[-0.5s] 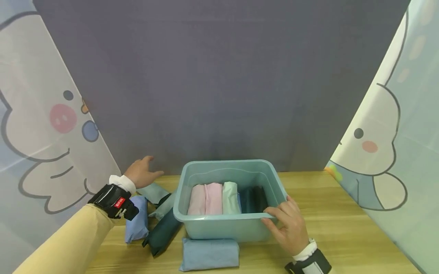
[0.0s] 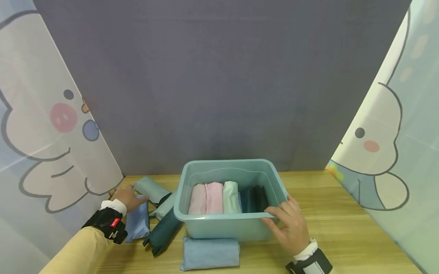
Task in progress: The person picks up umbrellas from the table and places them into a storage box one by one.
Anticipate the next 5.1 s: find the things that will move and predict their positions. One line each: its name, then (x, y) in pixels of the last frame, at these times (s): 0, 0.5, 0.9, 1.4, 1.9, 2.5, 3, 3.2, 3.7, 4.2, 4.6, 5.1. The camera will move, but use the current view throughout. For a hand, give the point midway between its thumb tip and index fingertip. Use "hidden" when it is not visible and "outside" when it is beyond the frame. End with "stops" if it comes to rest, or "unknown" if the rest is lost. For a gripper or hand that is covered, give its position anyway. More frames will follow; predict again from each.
periwinkle blue folded umbrella: (139, 220) (139, 218) (139, 218) (139, 218) (139, 218) (140, 217) (140, 218) (139, 218) (131, 216) (129, 202) (133, 190) (166, 172)
left hand: (133, 196) (133, 206) (134, 207) (134, 210) (134, 207) (138, 204) (138, 204) (136, 205) (127, 201) (127, 186) (134, 170) (167, 150)

